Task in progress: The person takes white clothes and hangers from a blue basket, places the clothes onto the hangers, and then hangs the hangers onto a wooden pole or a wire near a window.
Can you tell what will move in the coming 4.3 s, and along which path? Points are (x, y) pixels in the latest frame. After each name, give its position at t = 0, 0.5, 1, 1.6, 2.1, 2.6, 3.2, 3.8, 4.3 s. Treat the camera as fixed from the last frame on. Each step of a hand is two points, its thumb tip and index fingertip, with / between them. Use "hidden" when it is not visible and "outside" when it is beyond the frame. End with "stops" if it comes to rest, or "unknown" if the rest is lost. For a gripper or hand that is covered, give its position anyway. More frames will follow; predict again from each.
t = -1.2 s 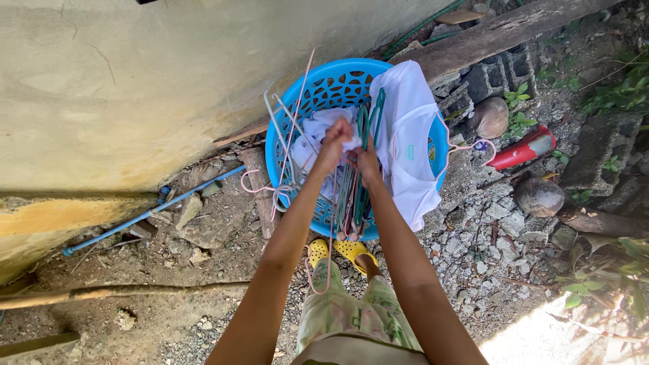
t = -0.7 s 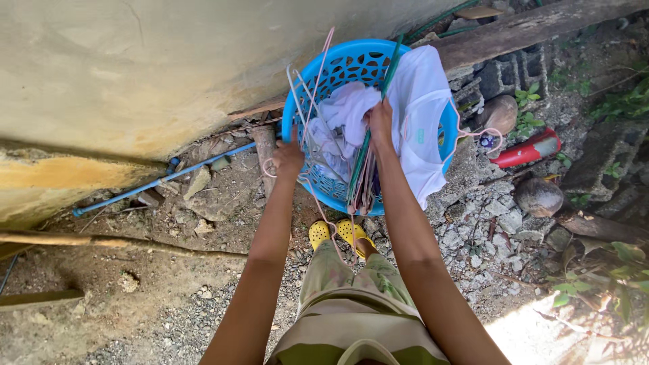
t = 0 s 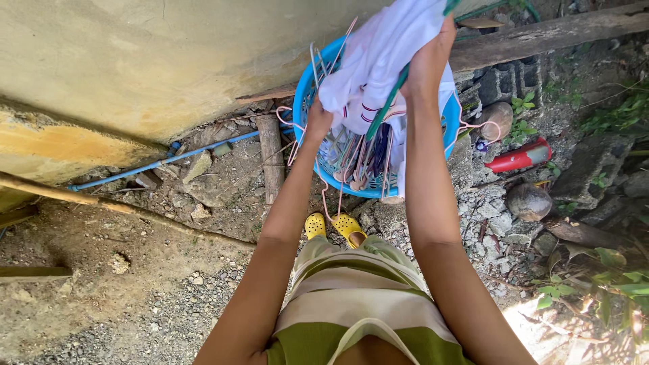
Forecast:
green plastic hanger: (405, 76) (415, 89) (433, 29) (355, 60) (388, 64) (412, 37) (410, 99) (367, 90) (372, 64)
white jersey with red lettering: (380, 61) (379, 90) (345, 112) (333, 128) (359, 114) (340, 127) (317, 123) (309, 135) (305, 130)
left hand: (341, 101)/(326, 82) (337, 121)/(315, 79) (297, 88)/(315, 86) (326, 135)/(312, 100) (348, 124)/(338, 96) (304, 98)/(307, 77) (262, 74)/(272, 73) (295, 92)/(300, 103) (265, 90)/(267, 96)
right hand: (432, 14)/outside outside/(448, 1) (429, 51)/(442, 22) (352, 84)/(353, 82) (373, 30)/(371, 32) (403, 61)/(397, 64) (401, 64)/(404, 65) (325, 97)/(333, 97) (346, 49)/(346, 49)

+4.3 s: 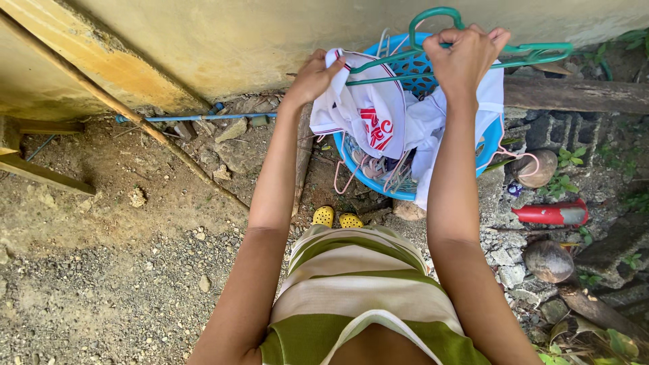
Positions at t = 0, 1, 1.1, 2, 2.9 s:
green plastic hanger: (454, 61) (362, 73) (357, 80) (367, 80) (399, 89)
white jersey with red lettering: (365, 109) (362, 108) (371, 108) (365, 105) (379, 107)
left hand: (343, 59)/(340, 67) (330, 61)/(322, 73) (328, 72)/(321, 76) (364, 67)/(352, 79) (324, 63)/(314, 65)
right hand: (435, 39)/(434, 40) (437, 90)/(443, 87) (462, 76)/(468, 70) (398, 79)/(399, 61) (431, 99)/(443, 96)

